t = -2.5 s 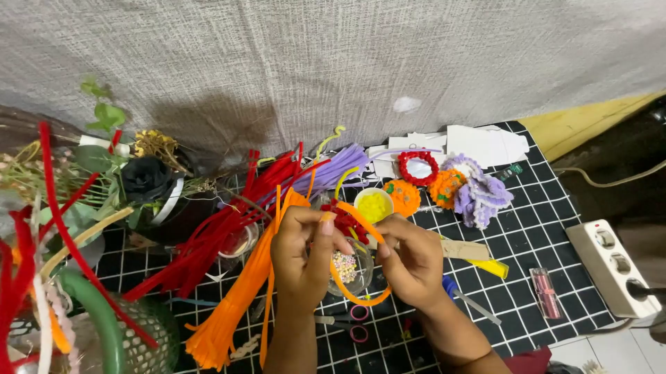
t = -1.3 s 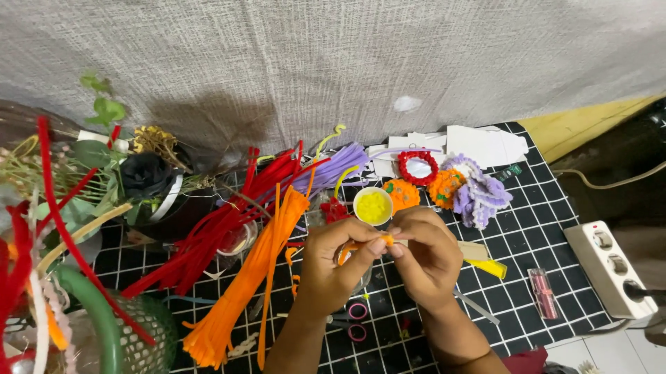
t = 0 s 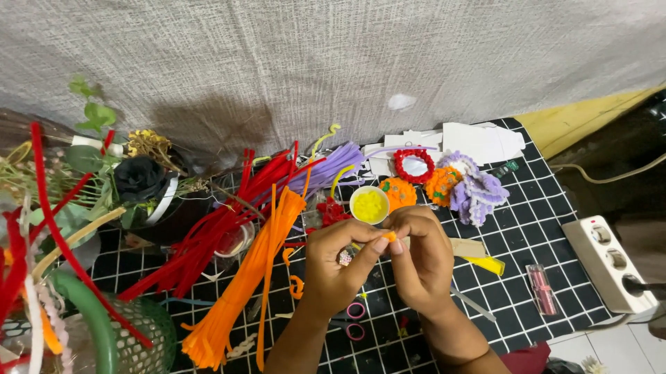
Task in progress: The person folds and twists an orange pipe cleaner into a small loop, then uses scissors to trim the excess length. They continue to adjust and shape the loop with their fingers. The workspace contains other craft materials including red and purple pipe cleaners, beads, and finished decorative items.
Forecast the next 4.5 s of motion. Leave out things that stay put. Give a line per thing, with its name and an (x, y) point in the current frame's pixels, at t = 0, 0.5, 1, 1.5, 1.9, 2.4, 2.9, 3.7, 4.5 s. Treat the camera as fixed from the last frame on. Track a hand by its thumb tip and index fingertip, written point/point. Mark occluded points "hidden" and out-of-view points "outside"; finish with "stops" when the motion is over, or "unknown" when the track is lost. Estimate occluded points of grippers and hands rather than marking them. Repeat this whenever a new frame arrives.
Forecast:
orange pipe cleaner: (389, 238) (390, 238) (390, 245) (394, 236) (364, 284) (364, 288) (393, 245) (420, 239) (400, 223)
left hand: (384, 240)/(387, 242) (391, 243)/(391, 242) (387, 248)/(387, 252) (391, 241)/(396, 259) (379, 239)/(388, 273) (388, 251)/(388, 273) (391, 252)/(411, 265) (371, 253)/(358, 274) (337, 240)/(355, 246)
right hand: (395, 238)/(393, 238) (399, 236)/(397, 236) (396, 244)/(390, 239) (407, 223)/(401, 226) (396, 225)/(389, 232) (398, 233)/(392, 240) (425, 217)/(419, 221) (486, 205)/(478, 210) (479, 203)/(471, 207)

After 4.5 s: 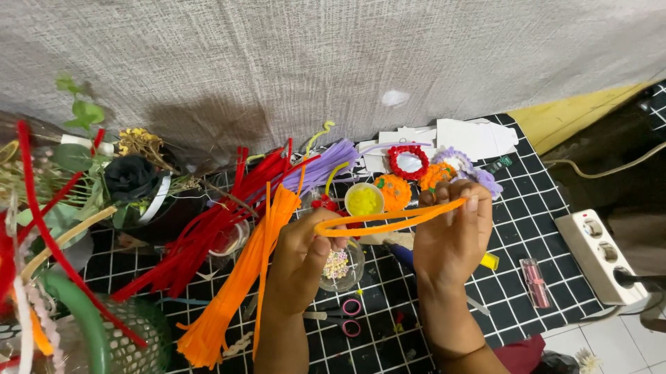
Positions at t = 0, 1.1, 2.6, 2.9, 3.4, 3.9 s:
orange pipe cleaner: (391, 219) (393, 216) (349, 244) (340, 251) (315, 243) (321, 241)
scissors with black and pink handles: (337, 317) (337, 317) (337, 317) (337, 317) (337, 317) (315, 320)
left hand: (327, 237)/(346, 242) (319, 228)/(355, 219) (347, 232)/(363, 234) (342, 230)/(355, 234) (312, 212)/(337, 212) (322, 214)/(347, 199)
right hand: (470, 198)/(462, 202) (467, 193)/(459, 195) (351, 258)/(341, 269) (341, 270)/(354, 281) (345, 334)/(341, 313) (339, 315)/(332, 308)

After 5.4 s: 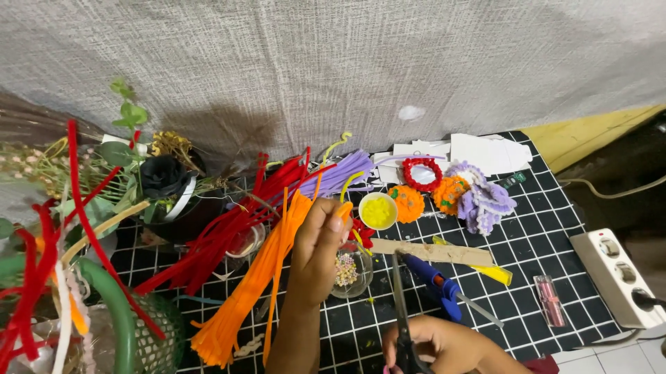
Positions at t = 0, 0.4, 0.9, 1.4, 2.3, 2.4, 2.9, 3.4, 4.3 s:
orange pipe cleaner: (343, 215) (342, 227) (327, 229) (386, 238) (375, 230) (375, 231) (377, 234) (382, 249) (378, 239)
scissors with black and pink handles: (403, 332) (416, 284) hidden (455, 158) (399, 231) (397, 233) (383, 248) (406, 246) (395, 250)
left hand: (338, 218)/(351, 225) (338, 222)/(352, 228) (317, 212)/(322, 223) (376, 238)/(377, 255) (367, 233)/(360, 250) (367, 234)/(361, 251) (365, 236)/(364, 252) (374, 246)/(377, 263) (376, 239)/(371, 252)
right hand: outside/(389, 363) (397, 347)/(390, 314) (408, 330)/(356, 317) (430, 297)/(373, 274) (406, 297)/(373, 281) (407, 301)/(374, 282) (366, 316)/(363, 285) (425, 319)/(382, 296) (412, 308)/(376, 282)

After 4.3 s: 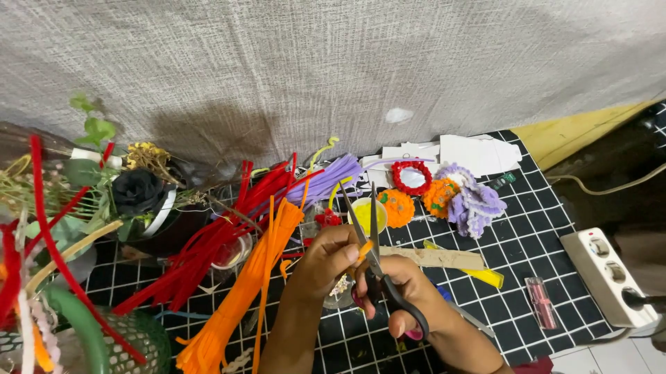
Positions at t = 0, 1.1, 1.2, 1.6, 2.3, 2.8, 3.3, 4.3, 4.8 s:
orange pipe cleaner: (364, 250) (293, 234) (296, 234) (332, 208) (325, 209) (309, 201) (321, 221) (335, 242) (361, 240)
scissors with black and pink handles: (376, 272) (360, 335) (357, 333) (351, 339) stops
short orange pipe cleaner piece: hidden (301, 232) (301, 235) (311, 247) (327, 268) (322, 252) hidden hidden hidden
left hand: (362, 251)/(358, 264) (293, 215)/(326, 196) (289, 214)/(330, 199) (327, 224)/(340, 198) (326, 228)/(331, 184) (308, 211)/(312, 184) (310, 209)/(259, 171) (320, 210)/(316, 204) (352, 239)/(350, 233)
right hand: (397, 327)/(362, 296) (390, 354)/(378, 331) (384, 358)/(371, 324) (354, 352)/(347, 314) (323, 284)/(333, 227) (320, 274)/(331, 244) (332, 259)/(354, 269) (346, 284)/(339, 280) (368, 251)/(355, 251)

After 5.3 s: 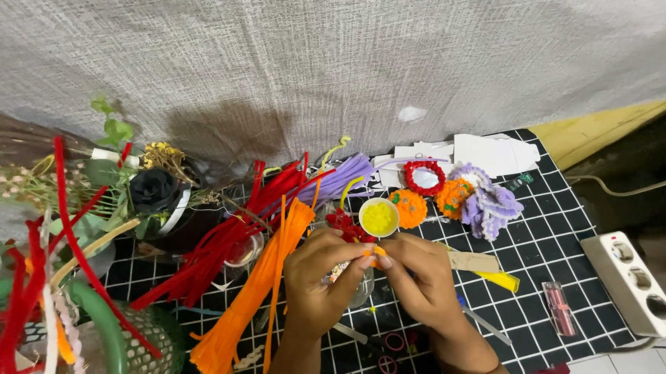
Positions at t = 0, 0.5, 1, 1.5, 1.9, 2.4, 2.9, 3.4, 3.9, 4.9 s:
orange pipe cleaner: (374, 253) (371, 251) (356, 245) (359, 246) (359, 245) (360, 240) (364, 240) (358, 231) (350, 235) (360, 235)
left hand: (369, 255)/(370, 249) (371, 252)/(371, 248) (328, 233)/(326, 239) (331, 234)/(331, 237) (332, 234)/(337, 233) (372, 245)/(375, 243) (368, 245)/(375, 239) (373, 241)/(377, 237) (358, 241)/(357, 251) (369, 245)/(370, 253)
right hand: (381, 257)/(371, 259) (377, 258)/(372, 263) (363, 263)/(374, 235) (374, 261)/(374, 256) (379, 259)/(382, 256) (387, 257)/(392, 256) (389, 252)/(388, 242) (388, 244)/(384, 240) (369, 257)/(377, 241) (379, 244)/(379, 255)

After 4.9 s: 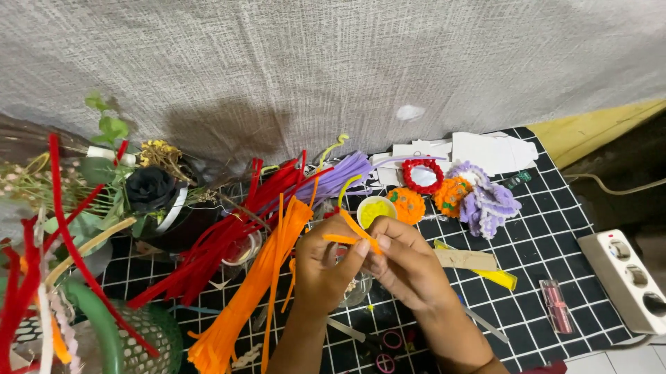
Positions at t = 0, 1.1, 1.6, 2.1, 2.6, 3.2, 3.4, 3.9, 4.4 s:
orange pipe cleaner: (358, 233) (371, 221) (358, 216) (362, 219) (365, 219) (373, 224) (377, 228) (361, 224) (345, 214)
left hand: (367, 242)/(368, 251) (376, 235)/(377, 231) (360, 229)/(361, 232) (365, 236)/(365, 239) (365, 235)/(366, 238) (370, 247)/(377, 253) (372, 249)/(376, 257) (361, 228)/(367, 230) (342, 213)/(355, 228)
right hand: (377, 242)/(377, 253) (386, 235)/(381, 233) (371, 239)/(370, 224) (378, 246)/(383, 237) (374, 246)/(377, 246) (380, 236)/(369, 228) (381, 238)/(377, 228) (384, 241)/(372, 228) (342, 240)/(354, 217)

